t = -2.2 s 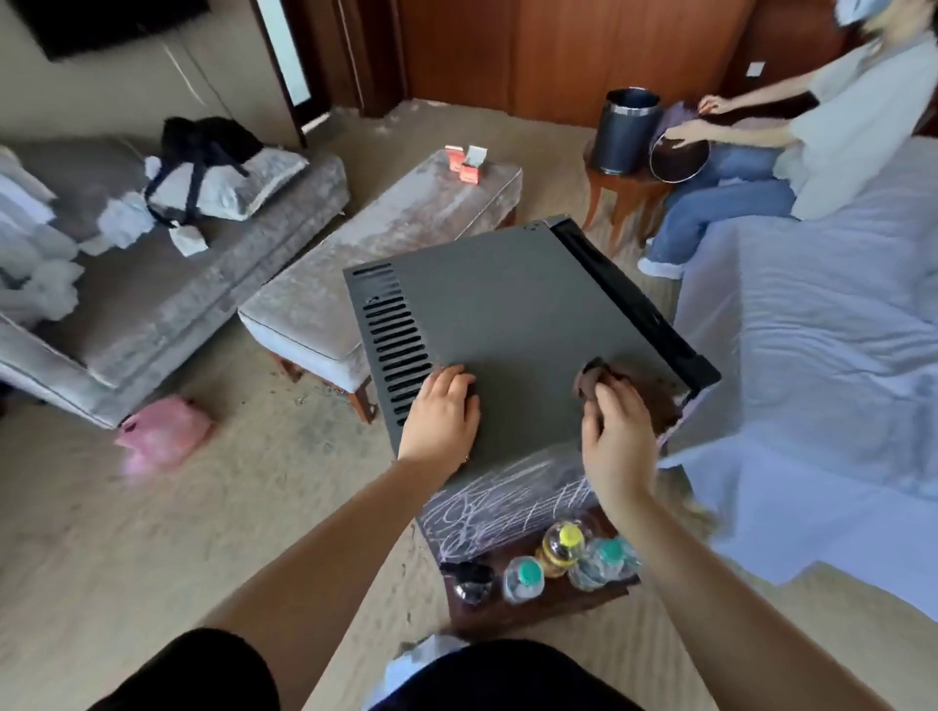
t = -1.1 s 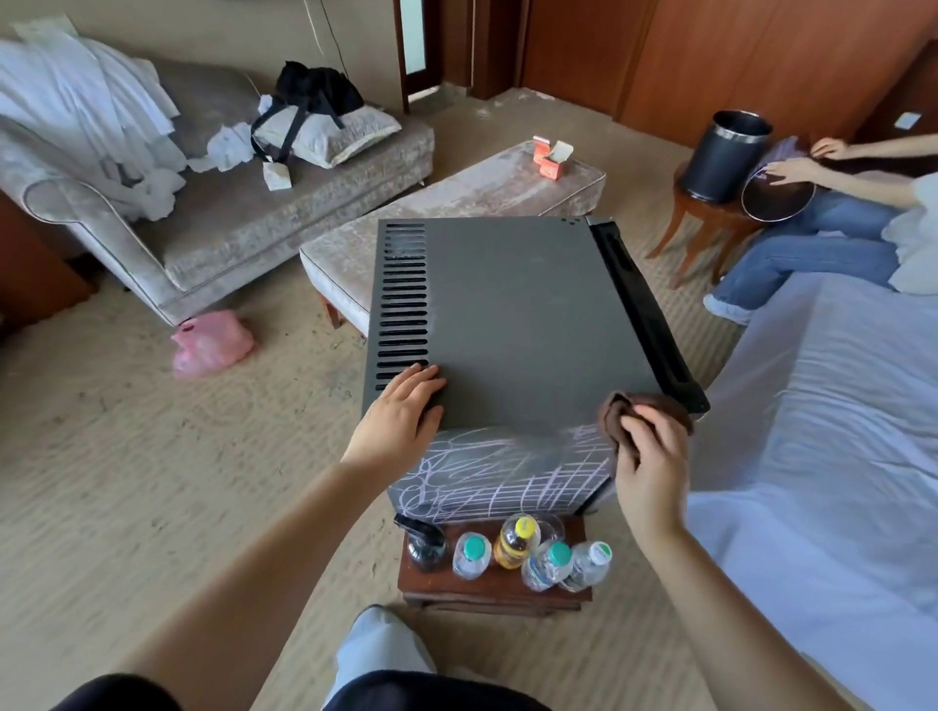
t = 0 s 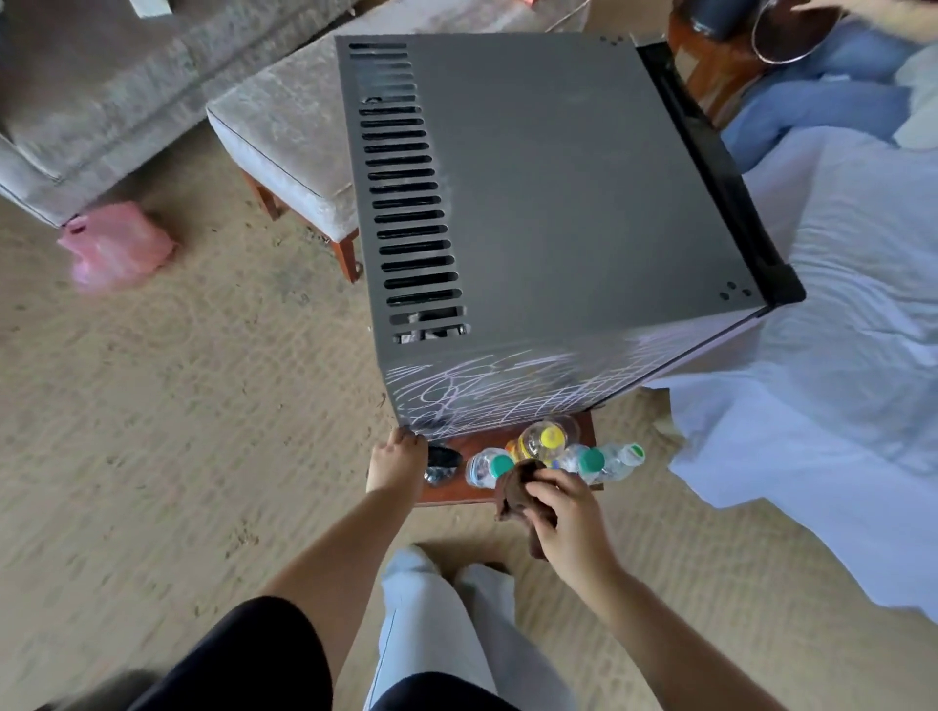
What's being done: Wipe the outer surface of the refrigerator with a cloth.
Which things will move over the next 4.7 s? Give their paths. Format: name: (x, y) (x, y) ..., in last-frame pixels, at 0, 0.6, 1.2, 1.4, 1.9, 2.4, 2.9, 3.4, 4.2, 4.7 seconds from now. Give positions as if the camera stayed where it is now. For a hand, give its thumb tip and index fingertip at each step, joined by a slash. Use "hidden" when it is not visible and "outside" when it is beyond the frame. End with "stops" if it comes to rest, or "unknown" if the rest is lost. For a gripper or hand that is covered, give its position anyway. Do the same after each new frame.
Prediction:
brown cloth: (523, 495) (565, 456) (742, 291) (743, 276) (702, 297) (594, 485) (622, 522) (718, 439) (840, 385) (685, 346)
clear spray bottle with black trigger: (440, 463) (442, 505) (621, 216) (596, 156) (532, 175) (525, 166) stops
water bottle with green cap and blue label: (490, 468) (490, 468) (490, 468) (490, 468) (490, 468) (490, 468) (496, 474) (589, 425) (727, 125) (754, 111)
left hand: (411, 460)/(415, 439) (464, 453)/(439, 441) outside outside outside (509, 484)/(516, 456) (485, 478)/(508, 448) (683, 391)/(649, 349) outside (537, 366)/(543, 326)
right hand: (531, 521)/(523, 493) (572, 459)/(580, 429) (748, 303)/(780, 245) (763, 277)/(792, 222) (723, 296)/(745, 249) (598, 491)/(606, 462) (621, 531)/(632, 501) (727, 440)/(757, 410) (862, 383)/(889, 350) (674, 341)/(692, 343)

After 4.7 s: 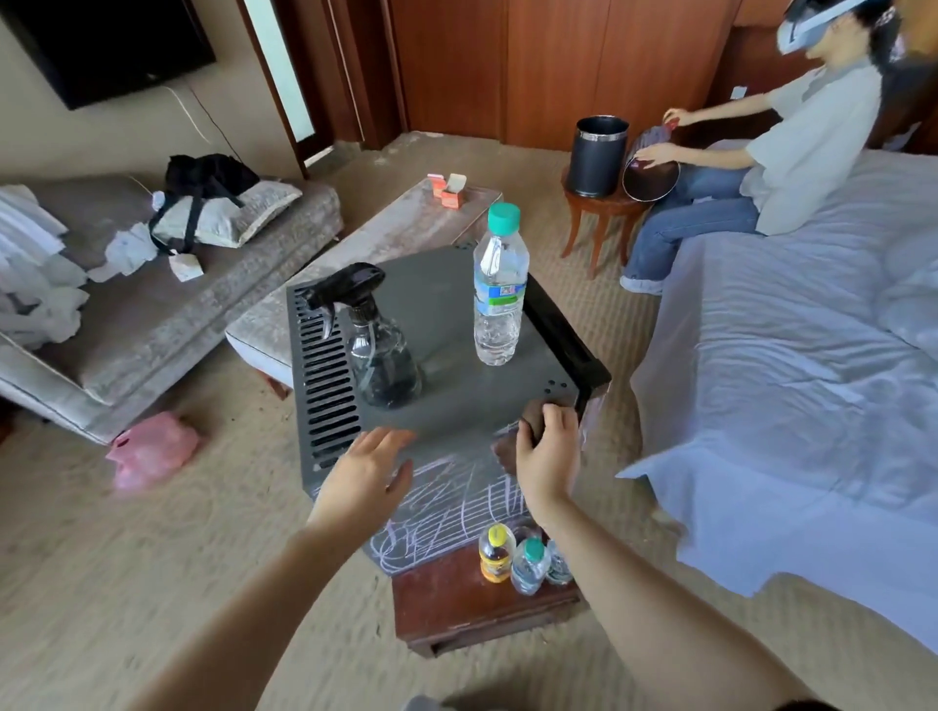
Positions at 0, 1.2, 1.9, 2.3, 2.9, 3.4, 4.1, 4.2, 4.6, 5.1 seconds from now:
brown cloth: (528, 431) (452, 461) (355, 488) (368, 491) (371, 479) (391, 501) (576, 535) (588, 542) (599, 552) (581, 474)
yellow iced tea bottle: (497, 553) (497, 553) (497, 553) (497, 553) (497, 553) (497, 553) (497, 553) (497, 553) (503, 548) (471, 414)
left hand: (406, 465)/(409, 437) (281, 454)/(290, 449) (259, 514)/(276, 505) (255, 512)/(270, 498) (297, 479)/(309, 461) (281, 492)/(308, 458) (489, 555)/(489, 508) (498, 554)/(500, 515) (510, 543)/(503, 520) (487, 326)/(456, 305)
right hand: (520, 429)/(531, 427) (448, 462)/(461, 458) (354, 487)/(360, 488) (370, 490)/(379, 484) (352, 535)/(339, 512) (377, 557)/(358, 535) (589, 554)/(580, 536) (598, 566)/(588, 541) (608, 574)/(602, 553) (580, 487)/(586, 465)

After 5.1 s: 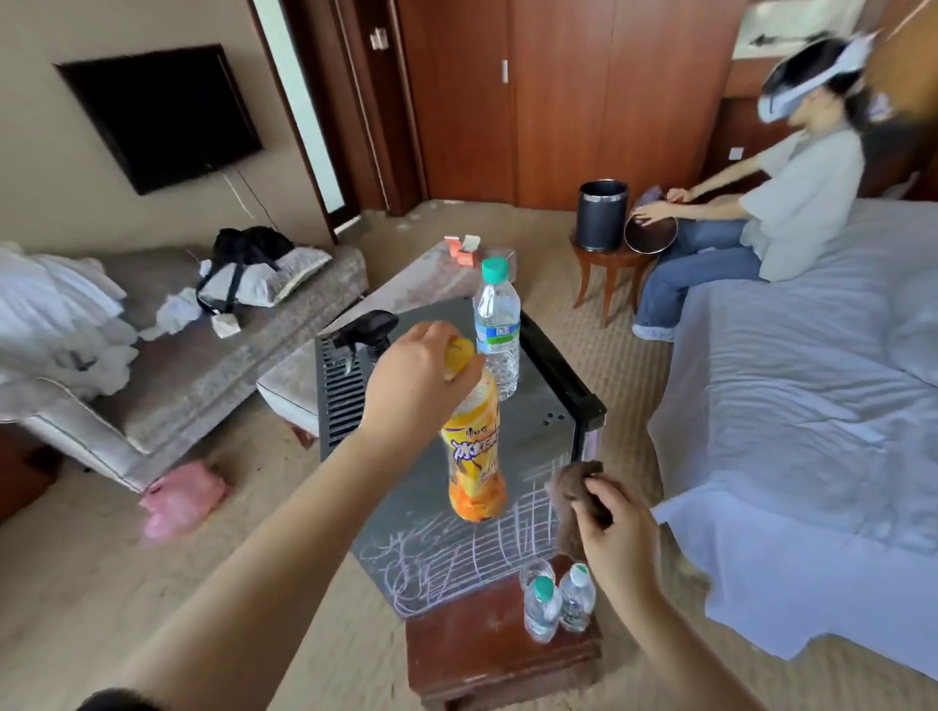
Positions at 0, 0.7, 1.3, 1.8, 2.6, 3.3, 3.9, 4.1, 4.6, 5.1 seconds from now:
brown cloth: (576, 495) (553, 496) (405, 486) (392, 537) (414, 482) (438, 475) (390, 537) (399, 595) (407, 577) (420, 586)
yellow iced tea bottle: (472, 437) (468, 364) (487, 350) stops
left hand: (479, 355)/(455, 340) (463, 331)/(441, 295) (334, 492)/(347, 482) (309, 492)/(348, 480) (338, 501)/(348, 486) (325, 501)/(350, 494) (333, 579)/(336, 570) (347, 613)/(354, 607) (374, 618)/(379, 615) (386, 605)/(382, 599)
right hand: (576, 509)/(580, 487) (558, 502)/(558, 478) (390, 499)/(384, 485) (373, 542)/(352, 539) (408, 487)/(412, 465) (428, 478)/(435, 455) (395, 539)/(376, 536) (390, 604)/(376, 603) (410, 578)/(406, 566) (419, 588)/(419, 581)

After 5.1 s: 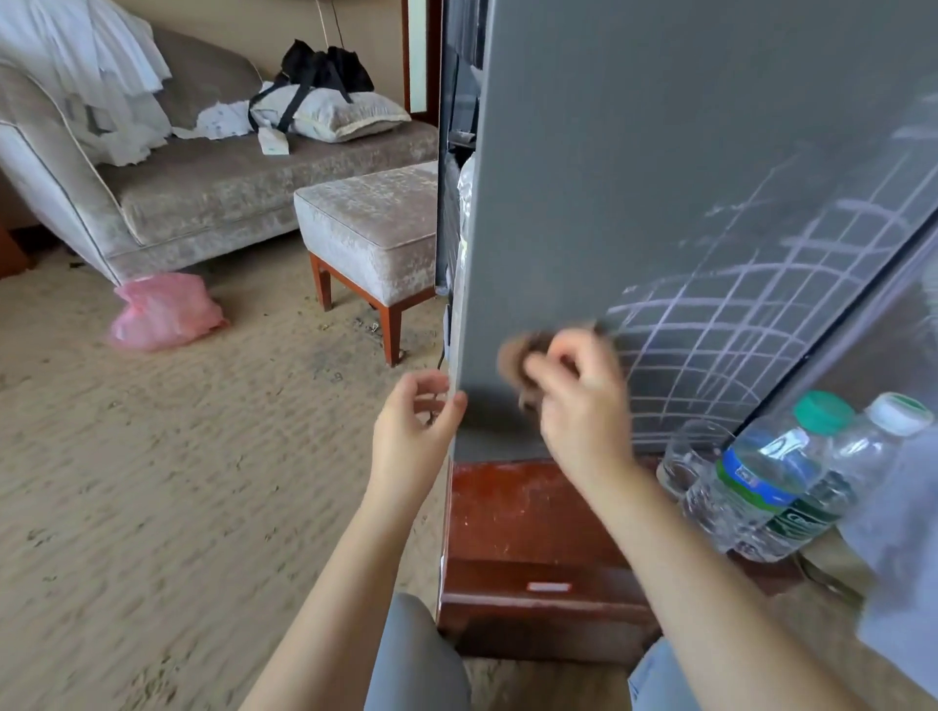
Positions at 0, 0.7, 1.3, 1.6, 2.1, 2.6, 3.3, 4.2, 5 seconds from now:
brown cloth: (539, 364) (576, 362) (575, 431) (640, 280) (644, 292) (578, 451) (606, 395) (836, 623) (633, 484)
water bottle with green cap and blue label: (759, 472) (759, 472) (759, 472) (759, 472) (759, 472) (759, 472) (759, 472) (778, 481) (530, 427)
left hand: (458, 390)/(450, 381) (469, 377)/(452, 379) (469, 378)/(449, 379) (469, 376)/(454, 379) (459, 327)/(459, 330) (474, 327)/(466, 320) (467, 326)/(461, 329) (785, 527)/(745, 440) (547, 447)/(507, 406)
right hand: (540, 362)/(537, 357) (601, 361)/(580, 348) (587, 441)/(580, 416) (660, 281)/(671, 266) (658, 283)/(670, 257) (579, 458)/(595, 438) (617, 399)/(624, 375) (837, 632)/(837, 592) (643, 487)/(655, 460)

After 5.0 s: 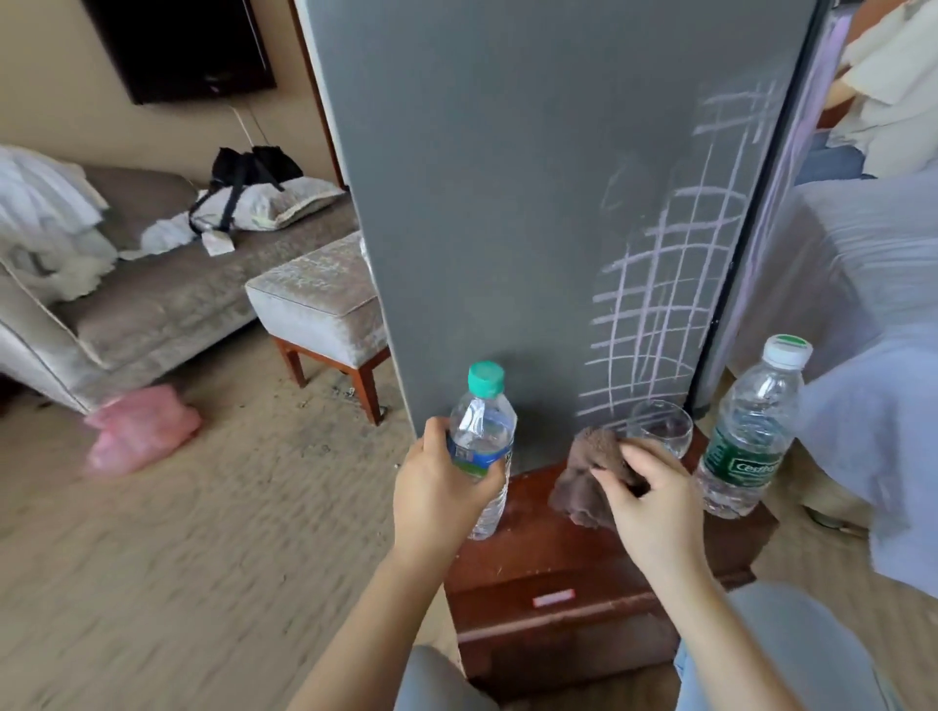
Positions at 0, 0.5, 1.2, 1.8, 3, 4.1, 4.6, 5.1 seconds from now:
brown cloth: (592, 475) (599, 265) (600, 269) (617, 476) (675, 561) (839, 391) (648, 12) (715, 113)
water bottle with white cap and dark green label: (750, 431) (750, 431) (750, 431) (750, 431) (750, 431) (754, 297) (468, 46) (471, 91)
clear drinking glass: (658, 437) (658, 437) (658, 437) (658, 437) (564, 469) stops
left hand: (505, 461)/(461, 434) (493, 355)/(457, 319) (555, 362)/(561, 348) (599, 466)/(614, 451) (563, 491)/(555, 484) (803, 322)/(743, 284) (516, 28)/(455, 2) (515, 104)/(445, 63)
right hand: (602, 475)/(605, 448) (607, 274)/(613, 249) (619, 273)/(618, 254) (622, 497)/(604, 475) (693, 573)/(681, 546) (848, 387)/(850, 374) (605, 72)/(627, 6) (672, 147)/(707, 106)

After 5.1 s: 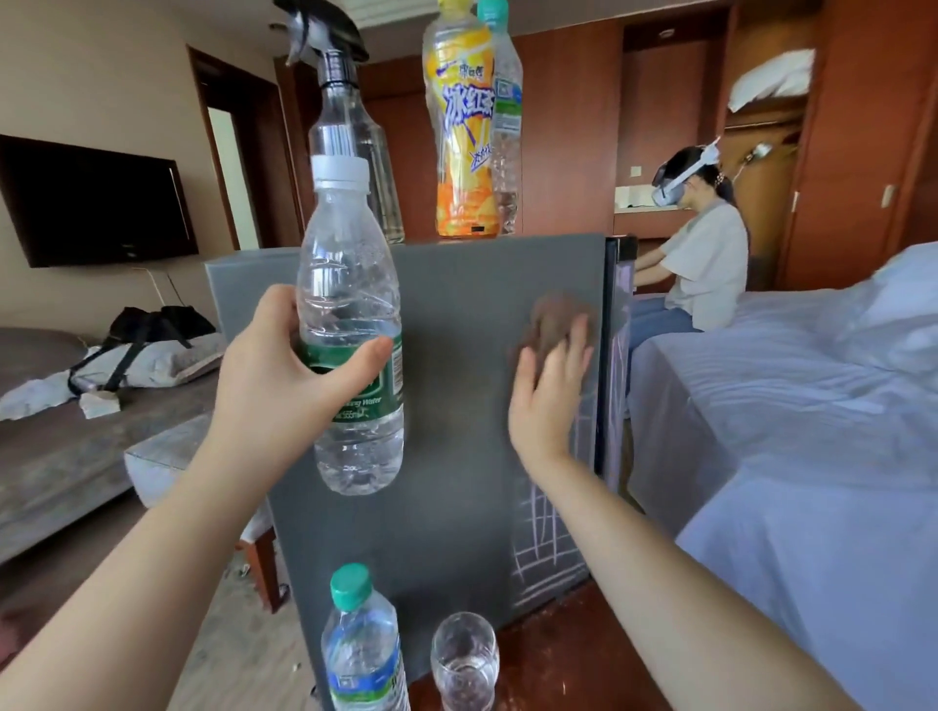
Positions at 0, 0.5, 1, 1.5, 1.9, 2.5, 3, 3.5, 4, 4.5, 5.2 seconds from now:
brown cloth: (554, 325) (607, 367) (599, 421) (534, 520) (552, 497) (583, 531) (540, 585) (536, 610) (570, 578) (583, 406) (604, 462)
water bottle with white cap and dark green label: (352, 334) (435, 384) (457, 436) (455, 451) (450, 460) (448, 456) (449, 457) (444, 462) (441, 461) (443, 461) (507, 460)
left hand: (388, 344)/(331, 312) (464, 389)/(406, 359) (479, 439)/(428, 404) (475, 452)/(423, 414) (472, 464)/(422, 424) (472, 467)/(426, 424) (475, 464)/(426, 421) (474, 470)/(428, 428) (469, 469)/(424, 427) (472, 473)/(424, 425) (535, 465)/(481, 420)
right hand: (527, 349)/(548, 319) (588, 375)/(618, 368) (579, 437)/(613, 415) (533, 545)/(547, 519) (537, 520)/(556, 500) (573, 544)/(591, 522) (549, 604)/(549, 588) (529, 668)/(514, 632) (559, 583)/(570, 563) (577, 411)/(589, 404) (610, 447)/(621, 465)

